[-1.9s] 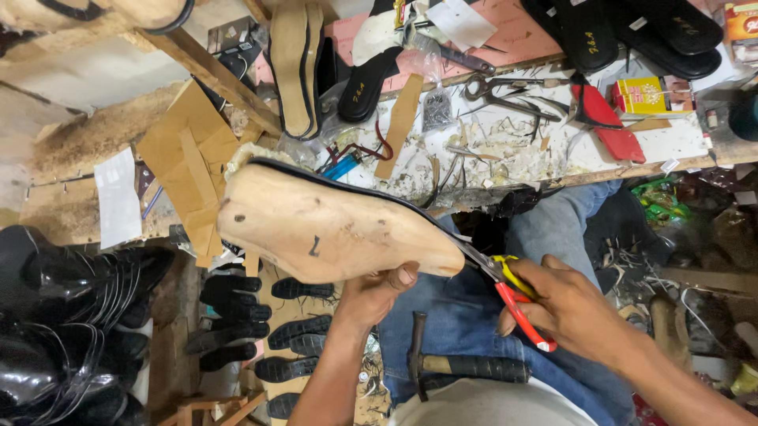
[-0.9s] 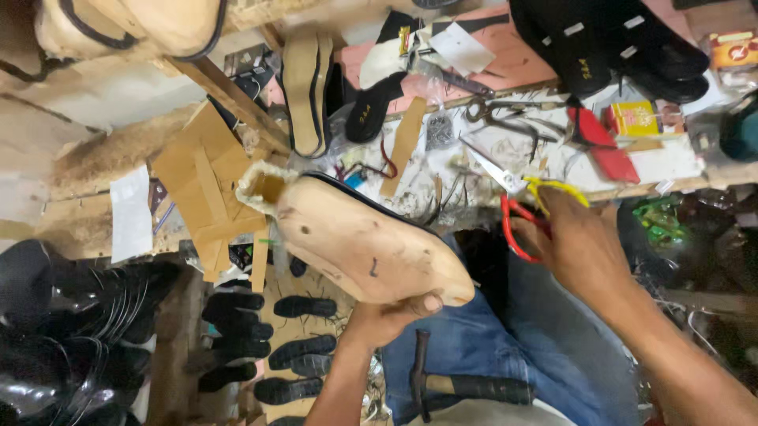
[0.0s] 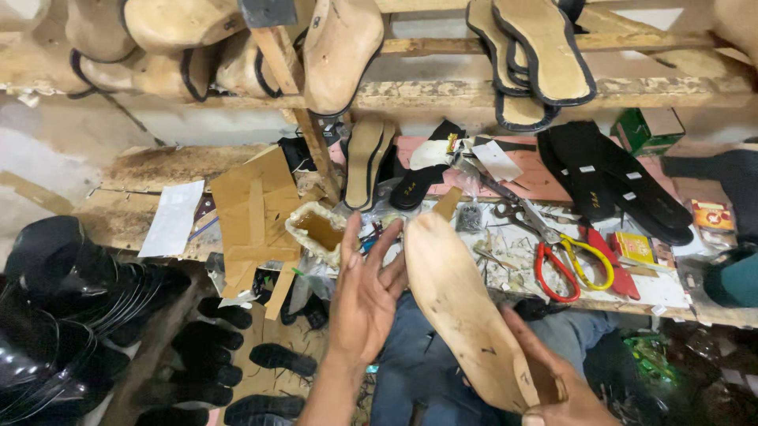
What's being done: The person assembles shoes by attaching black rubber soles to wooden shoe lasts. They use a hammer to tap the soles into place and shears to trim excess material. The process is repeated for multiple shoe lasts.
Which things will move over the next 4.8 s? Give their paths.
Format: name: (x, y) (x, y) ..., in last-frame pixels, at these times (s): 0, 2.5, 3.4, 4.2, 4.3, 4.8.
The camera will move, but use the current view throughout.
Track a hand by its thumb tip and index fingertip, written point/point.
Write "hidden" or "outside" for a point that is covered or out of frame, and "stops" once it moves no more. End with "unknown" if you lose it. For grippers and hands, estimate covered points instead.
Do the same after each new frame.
black insole with gold lettering: (634, 180) (634, 180) (634, 180) (639, 170) (627, 157) (644, 170)
left hand: (356, 261)/(358, 225) (593, 126)/(543, 5) (498, 368)/(501, 355) (493, 363)/(497, 352) stops
right hand: (524, 413)/(503, 318) (558, 379)/(543, 330) (580, 272)/(569, 264) (618, 202)/(613, 195) (632, 193)/(629, 179) (579, 214)/(608, 197)

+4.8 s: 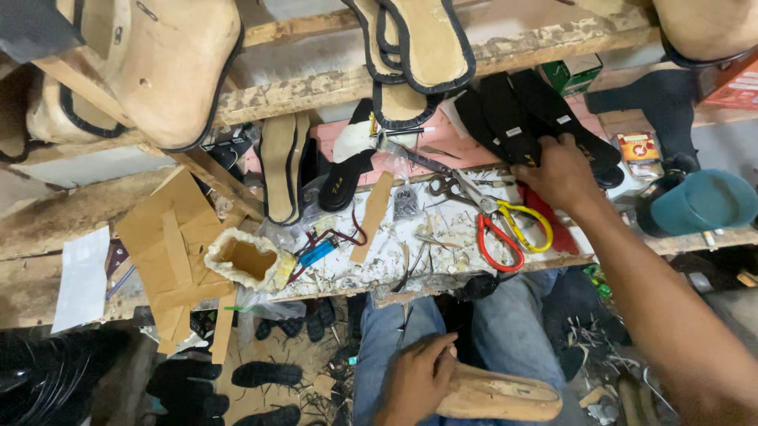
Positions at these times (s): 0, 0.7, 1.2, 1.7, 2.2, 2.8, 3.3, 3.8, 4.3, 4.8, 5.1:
bare wooden shoe last: (491, 394) (489, 393) (490, 393) (491, 394) (494, 397) (475, 323) (454, 344) (452, 347) stops
black insole with tan underside: hidden hidden hidden (576, 115) (433, 299) (417, 304) (452, 338) (452, 341) (454, 346) stops
black insole with gold lettering: (564, 120) (557, 116) (562, 109) (540, 107) (554, 115) stops
left hand: (449, 351)/(451, 334) (450, 350)/(451, 335) (451, 348)/(452, 334) (451, 348)/(452, 334) (439, 307)/(451, 284) (378, 299)/(422, 276) (459, 358)/(461, 317) (409, 371)/(390, 316) (406, 352)/(393, 330) (405, 346)/(394, 332) (404, 345)/(394, 330)
right hand: (514, 172)/(539, 148) (529, 170)/(546, 143) (527, 170)/(557, 131) (563, 121)/(557, 113) (499, 381)/(473, 335) (502, 360)/(492, 314) (456, 376)/(456, 310) (437, 372)/(428, 322) (429, 372)/(420, 331) (432, 207)/(424, 200) (446, 204)/(436, 197)

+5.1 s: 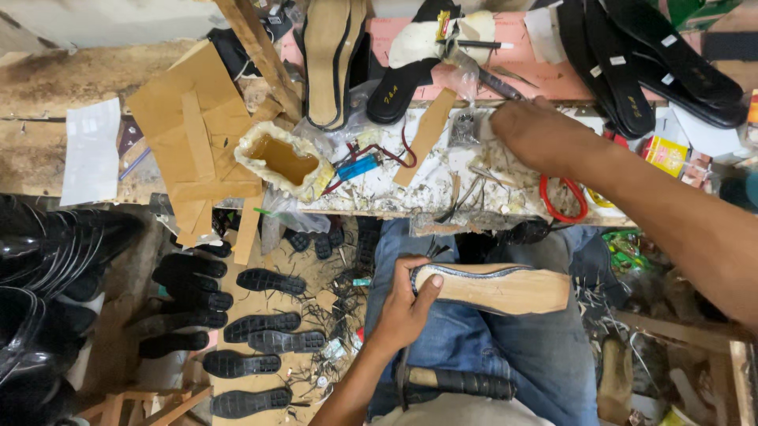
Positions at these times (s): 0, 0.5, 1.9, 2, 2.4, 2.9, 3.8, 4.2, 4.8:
bare wooden shoe last: (490, 293) (495, 294) (494, 296) (493, 296) (493, 293) (497, 298) (503, 301) stops
hammer with black wrapped handle: (448, 381) (448, 381) (448, 381) (448, 381) (448, 381) (448, 381) (448, 381) (448, 381) (468, 377)
left hand: (437, 279)/(426, 262) (439, 278)/(432, 262) (439, 282)/(431, 265) (439, 281)/(431, 264) (438, 281)/(430, 264) (436, 284)/(430, 268) (454, 288)/(447, 262) (458, 282)/(451, 259) (457, 280)/(444, 257)
right hand: (511, 138)/(501, 128) (494, 288)/(490, 275) (477, 280)/(473, 271) (474, 280)/(471, 271) (468, 292)/(467, 281) (468, 289)/(465, 280) (457, 287)/(470, 271) (466, 317)/(473, 270) (472, 395)/(462, 365)

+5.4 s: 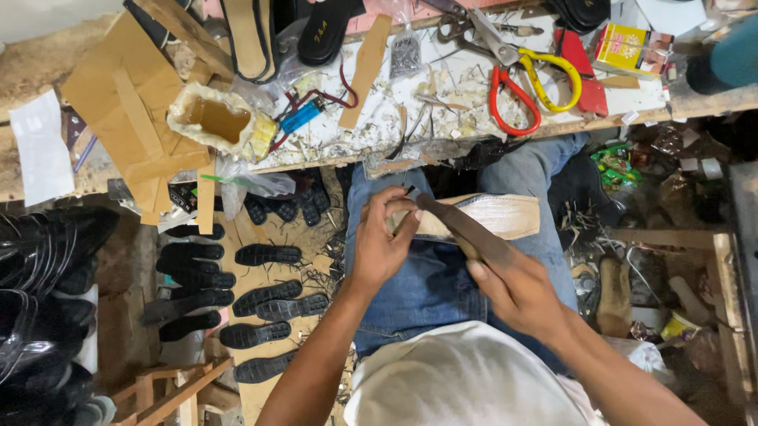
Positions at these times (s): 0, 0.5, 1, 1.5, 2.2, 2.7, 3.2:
bare wooden shoe last: (464, 221) (469, 224) (467, 225) (460, 229) (399, 177) (419, 187) (436, 255)
black insole with tan underside: (464, 217) (469, 219) (467, 220) (460, 224) hidden hidden (430, 167)
hammer with black wrapped handle: (480, 251) (495, 244) (498, 254) (447, 321) (430, 304) stops
left hand: (417, 214)/(400, 190) (412, 214)/(400, 188) (408, 211)/(402, 186) (476, 254)/(494, 207) (344, 142)/(403, 113) (368, 144)/(437, 139) (393, 196)/(471, 216)
right hand: (475, 266)/(468, 238) (492, 261)/(487, 223) (486, 264)/(477, 242) (449, 343)/(434, 314) (439, 272)/(481, 192) (499, 210)/(487, 205) (472, 189)/(473, 155)

